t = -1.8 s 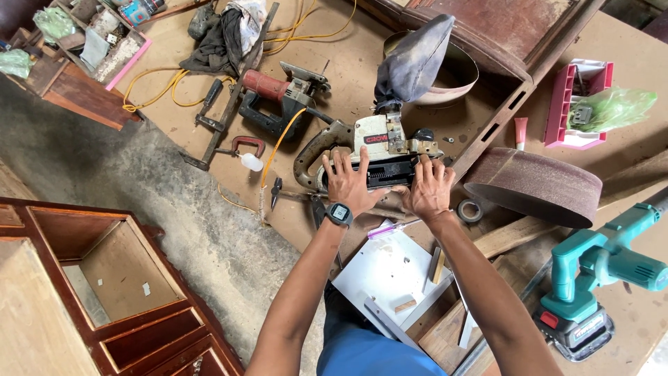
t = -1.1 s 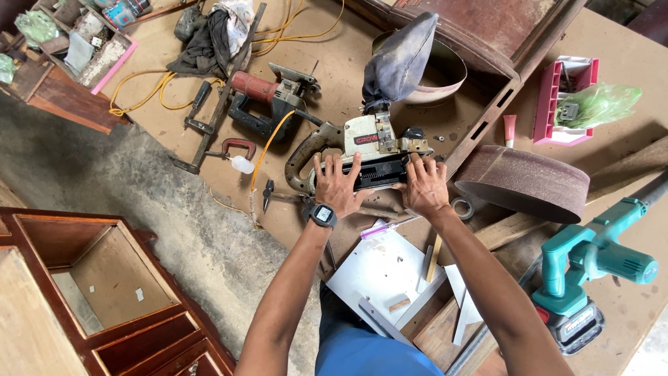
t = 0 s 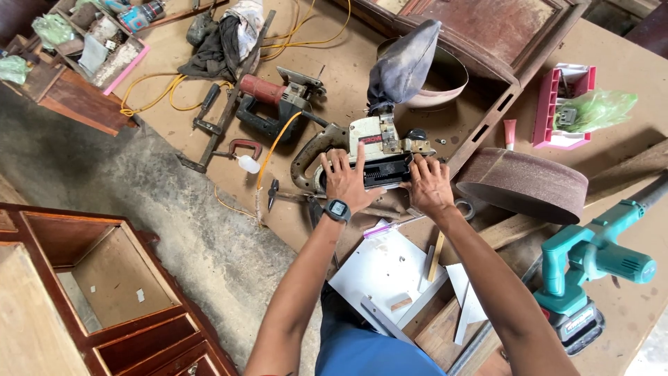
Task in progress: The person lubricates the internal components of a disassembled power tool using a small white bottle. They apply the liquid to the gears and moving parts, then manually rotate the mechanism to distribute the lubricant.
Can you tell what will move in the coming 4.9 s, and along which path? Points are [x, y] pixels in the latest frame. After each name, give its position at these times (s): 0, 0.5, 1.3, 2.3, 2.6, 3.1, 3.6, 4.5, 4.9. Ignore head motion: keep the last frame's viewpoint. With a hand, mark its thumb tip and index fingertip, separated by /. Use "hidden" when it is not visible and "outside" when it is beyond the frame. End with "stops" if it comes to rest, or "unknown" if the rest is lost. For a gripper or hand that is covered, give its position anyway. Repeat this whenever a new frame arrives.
left hand: [384, 189]/[362, 141] [385, 189]/[363, 146] [390, 194]/[369, 145] [395, 185]/[371, 145] [387, 188]/[371, 150] [397, 189]/[369, 151] stops

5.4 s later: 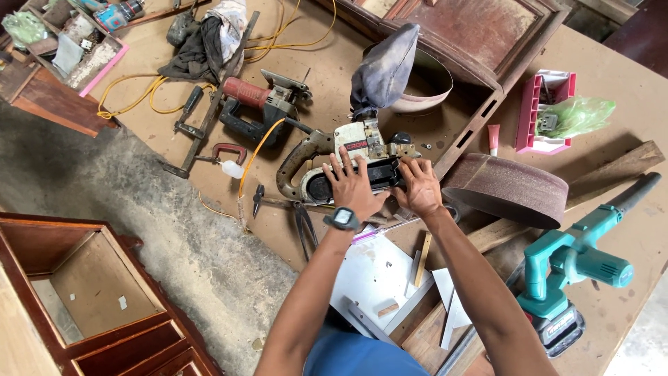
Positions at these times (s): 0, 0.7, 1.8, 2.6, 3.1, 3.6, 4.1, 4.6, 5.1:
small white squeeze bottle: [232, 169] [239, 170] [360, 219] [364, 196] [367, 192] [370, 190] [374, 188] stops
left hand: [388, 194]/[357, 157] [251, 169]/[238, 158] [374, 225]/[362, 214] [375, 203]/[362, 187] [376, 201]/[365, 183] [378, 199]/[368, 181] stops

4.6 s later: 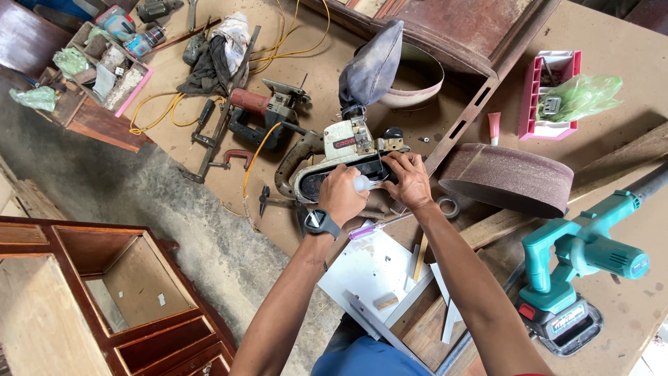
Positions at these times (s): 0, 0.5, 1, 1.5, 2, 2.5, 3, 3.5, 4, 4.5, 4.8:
small white squeeze bottle: [361, 183] [360, 183] [357, 183] [349, 185] [341, 187] [337, 188] [332, 189] [327, 191] [323, 191] [319, 191] [314, 192]
left hand: [366, 193]/[357, 176] [364, 193]/[356, 177] [362, 192]/[354, 177] [356, 194]/[347, 178] [350, 193]/[340, 178] [344, 192]/[336, 178] [340, 195]/[332, 181] [334, 196]/[327, 182] [331, 197]/[323, 183] [327, 197]/[320, 185] [322, 197]/[315, 184]

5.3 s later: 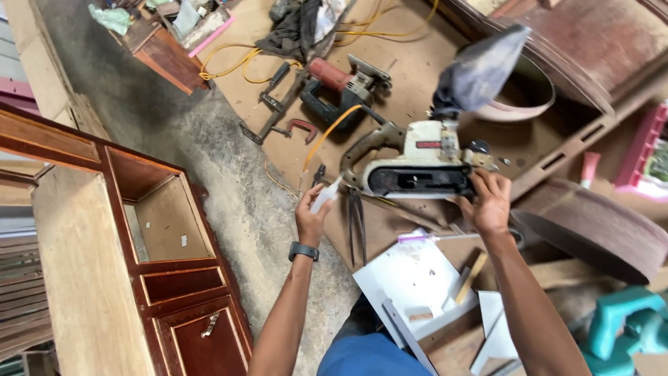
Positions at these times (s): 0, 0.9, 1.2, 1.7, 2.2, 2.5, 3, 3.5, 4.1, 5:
small white squeeze bottle: [325, 196] [330, 153] stops
left hand: [332, 201]/[321, 184] [325, 173]/[315, 159] [427, 204]/[396, 154] [427, 200]/[400, 156] stops
right hand: [458, 194]/[469, 174] [459, 196]/[468, 178] [454, 195]/[466, 174] [452, 196]/[467, 173] [438, 197]/[465, 172] stops

